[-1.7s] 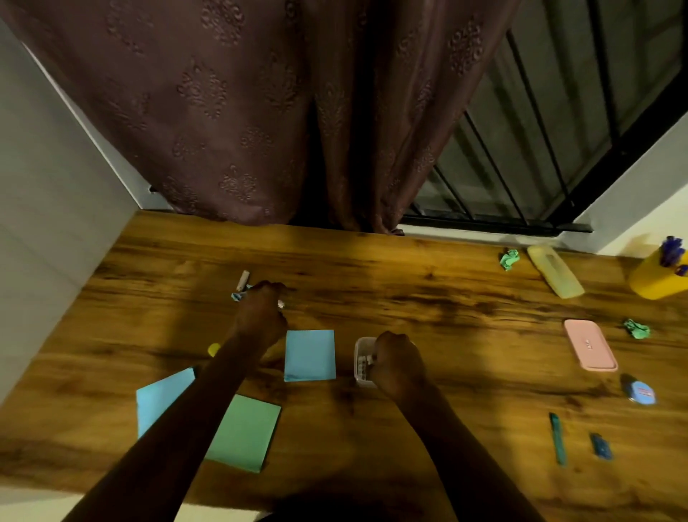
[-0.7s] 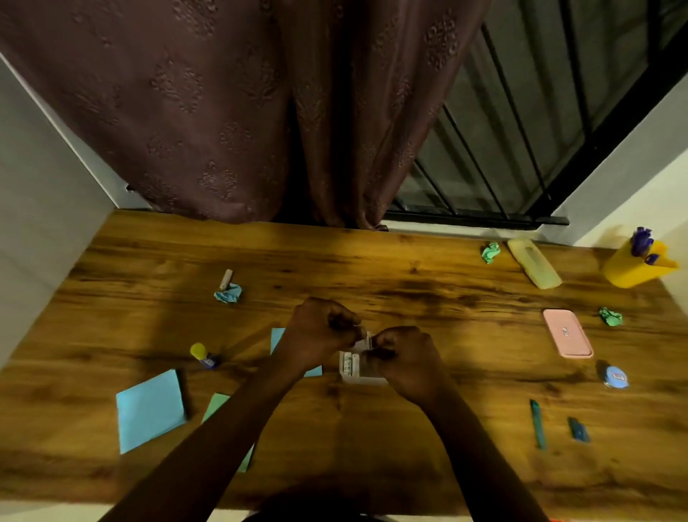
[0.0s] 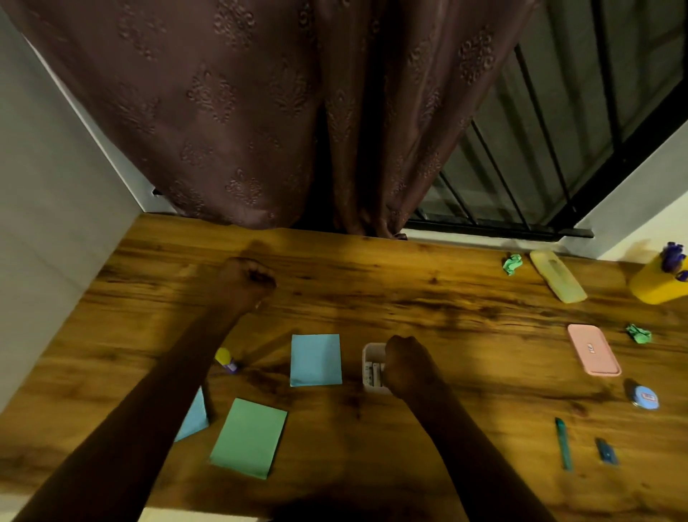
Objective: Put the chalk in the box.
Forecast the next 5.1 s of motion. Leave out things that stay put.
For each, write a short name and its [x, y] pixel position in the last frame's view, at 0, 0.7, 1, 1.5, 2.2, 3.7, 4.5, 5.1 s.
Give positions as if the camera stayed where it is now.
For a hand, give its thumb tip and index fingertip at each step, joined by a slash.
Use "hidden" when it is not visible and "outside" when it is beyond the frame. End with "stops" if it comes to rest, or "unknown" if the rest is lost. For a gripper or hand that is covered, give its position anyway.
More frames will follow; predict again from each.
white chalk piece: [257, 273] [264, 264] [337, 286] [381, 367] hidden hidden hidden hidden
clear plastic box: [376, 368] [375, 366] [377, 369] [392, 369] [382, 369] [386, 385] stops
pink box lid: [595, 350] [595, 350] [595, 350] [595, 350] [595, 350] [618, 347] [491, 334] [406, 366]
left hand: [270, 290]/[272, 281] [265, 269]/[260, 268] [339, 296]/[336, 281] [382, 376]/[383, 363] [359, 381]/[363, 359] [594, 334]/[590, 313] [456, 325]/[458, 311] [370, 365]/[367, 341]
right hand: [386, 364]/[391, 346] [378, 354]/[376, 359] [374, 330]/[370, 333] [395, 354]/[401, 348] [392, 366]/[398, 349] [609, 369]/[603, 357] [507, 350]/[509, 338] [428, 362]/[429, 342]

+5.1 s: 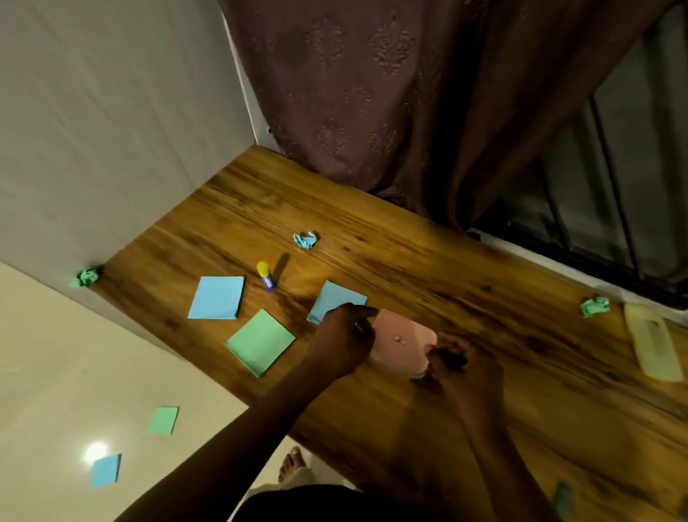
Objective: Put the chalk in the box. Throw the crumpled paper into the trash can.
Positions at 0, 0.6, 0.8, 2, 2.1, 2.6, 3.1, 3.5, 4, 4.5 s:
pink box lid: [401, 342] [392, 341] [392, 342] [384, 337] stops
crumpled blue paper: [305, 240] [305, 240] [305, 240] [305, 240] [305, 240] [301, 245] [249, 228] [234, 240] [255, 255] [419, 353]
crumpled green paper: [86, 278] [86, 278] [86, 278] [86, 278] [86, 278] [86, 278] [109, 273] [129, 269] [157, 263] [346, 323]
left hand: [368, 327]/[376, 306] [361, 328]/[368, 305] [362, 328]/[376, 300] [250, 277]/[256, 285] [232, 273]/[241, 279] [172, 270]/[180, 273] [93, 285]/[86, 262] [85, 283]/[86, 267] [155, 274]/[157, 257] [343, 336]/[348, 314]
right hand: [426, 350]/[438, 335] [417, 353]/[427, 337] [419, 355]/[424, 343] [309, 261]/[314, 242] [301, 251]/[302, 231] [300, 246]/[292, 234] [234, 234]/[233, 213] [215, 246]/[216, 225] [237, 263]/[242, 239] [409, 368]/[425, 338]

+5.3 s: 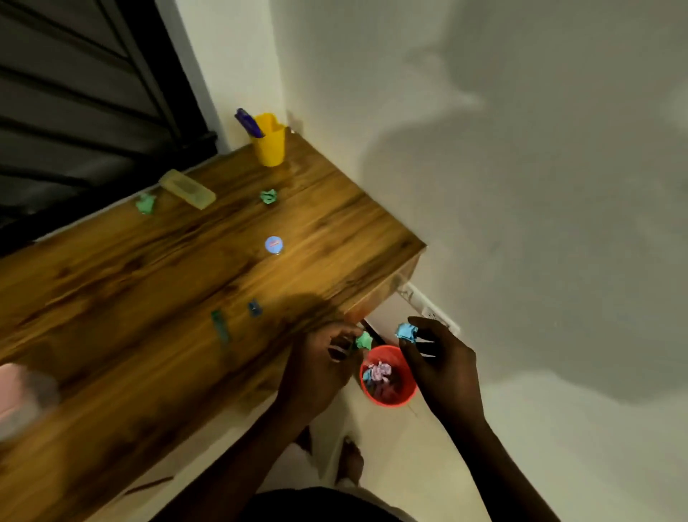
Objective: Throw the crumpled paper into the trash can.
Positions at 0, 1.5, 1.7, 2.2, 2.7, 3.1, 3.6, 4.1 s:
crumpled green paper: [145, 202] [145, 202] [145, 202] [145, 202] [145, 202] [173, 200] [259, 216] [377, 294]
crumpled green paper: [269, 197] [269, 197] [269, 197] [269, 197] [299, 211] [303, 217] [335, 240] [420, 324]
left hand: [363, 352]/[362, 335] [387, 306]/[393, 296] [356, 287]/[356, 279] [251, 242]/[249, 233] [183, 203]/[166, 182] [171, 205]/[173, 192] [264, 224]/[264, 210] [377, 301]/[379, 290]
right hand: [404, 343]/[407, 323] [414, 299]/[413, 290] [388, 273]/[387, 267] [301, 221]/[302, 213] [278, 197]/[277, 181] [283, 201]/[278, 192] [323, 227]/[321, 206] [422, 318]/[421, 303]

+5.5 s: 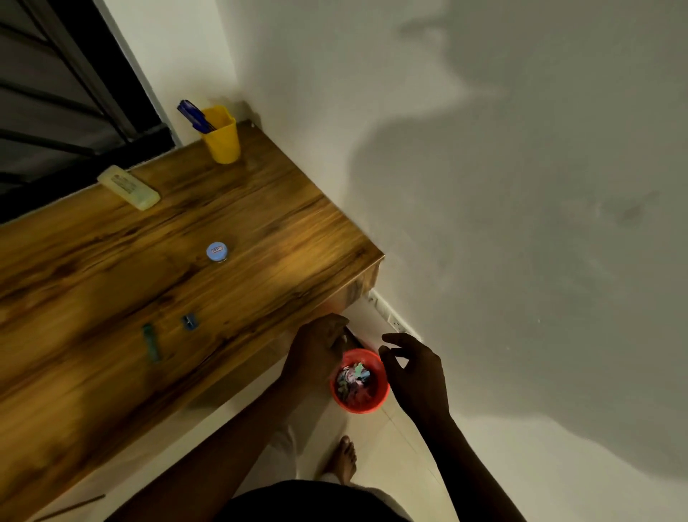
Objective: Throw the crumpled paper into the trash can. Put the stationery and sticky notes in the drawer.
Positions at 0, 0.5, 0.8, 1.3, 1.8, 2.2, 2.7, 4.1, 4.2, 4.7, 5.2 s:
left hand: [342, 338]/[345, 323] [265, 350]/[263, 337] [159, 411]/[155, 404] outside outside outside outside outside outside outside outside
right hand: [384, 350]/[383, 336] [294, 347]/[289, 333] [182, 404]/[177, 397] outside outside outside outside outside outside outside outside

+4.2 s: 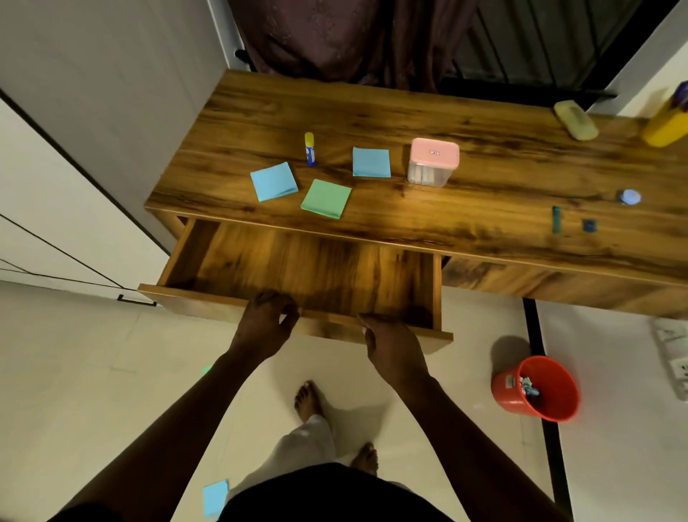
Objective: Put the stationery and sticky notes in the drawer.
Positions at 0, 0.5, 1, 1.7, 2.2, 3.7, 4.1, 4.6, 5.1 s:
clear plastic box: [430, 172] [430, 172] [430, 172] [430, 172] [428, 183] [243, 261] [235, 260] stops
pink box lid: [434, 153] [434, 153] [434, 153] [434, 153] [434, 163] [237, 245] [229, 244] [222, 242] [222, 242]
wooden desk drawer: [304, 278] [301, 301] [295, 306] [325, 312] stops
left hand: [295, 313]/[292, 315] [287, 359]/[286, 362] [312, 359]/[313, 361] [392, 223]/[388, 212] [421, 159]/[401, 157] [210, 248]/[219, 249] [203, 249]/[211, 251] [286, 240]/[293, 242] [449, 234]/[454, 233]
right hand: [360, 331]/[358, 314] [357, 372]/[356, 363] [359, 381]/[359, 373] [431, 245]/[428, 243] [454, 176]/[462, 169] [248, 247]/[254, 247] [243, 246]/[255, 246] [313, 254]/[316, 256] [482, 241]/[479, 238]

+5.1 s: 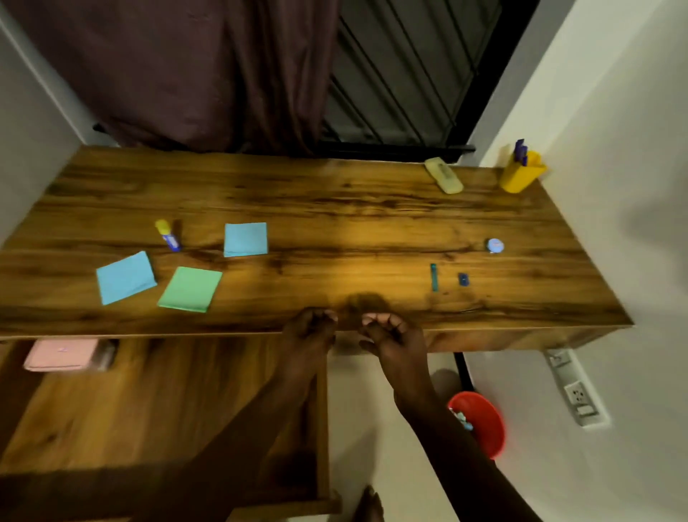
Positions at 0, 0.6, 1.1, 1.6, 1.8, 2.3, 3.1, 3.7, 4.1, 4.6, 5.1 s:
pale yellow pencil case: [444, 175] [444, 175] [444, 175] [461, 173] [451, 178] [402, 221] [240, 379] [154, 413] [73, 422] [45, 412] [28, 404]
slim green paper cutter: [434, 277] [434, 277] [434, 277] [451, 273] [448, 266] [382, 277] [172, 448] [73, 444] [8, 462] [2, 452] [89, 407]
left hand: [334, 319]/[338, 317] [428, 293]/[418, 289] [463, 269]/[439, 267] [461, 269]/[445, 269] [454, 267]/[450, 270] [389, 285]/[388, 279] [170, 445]/[156, 446] [70, 441]/[61, 441] outside outside [82, 415]/[79, 408]
right hand: [367, 323]/[364, 320] [471, 264]/[468, 259] [474, 201]/[478, 192] [463, 176]/[479, 164] [455, 182]/[465, 169] [408, 228]/[412, 208] [234, 399]/[238, 364] [153, 413]/[165, 400] [66, 432]/[105, 414] [51, 425]/[89, 410] [135, 417]/[137, 412]

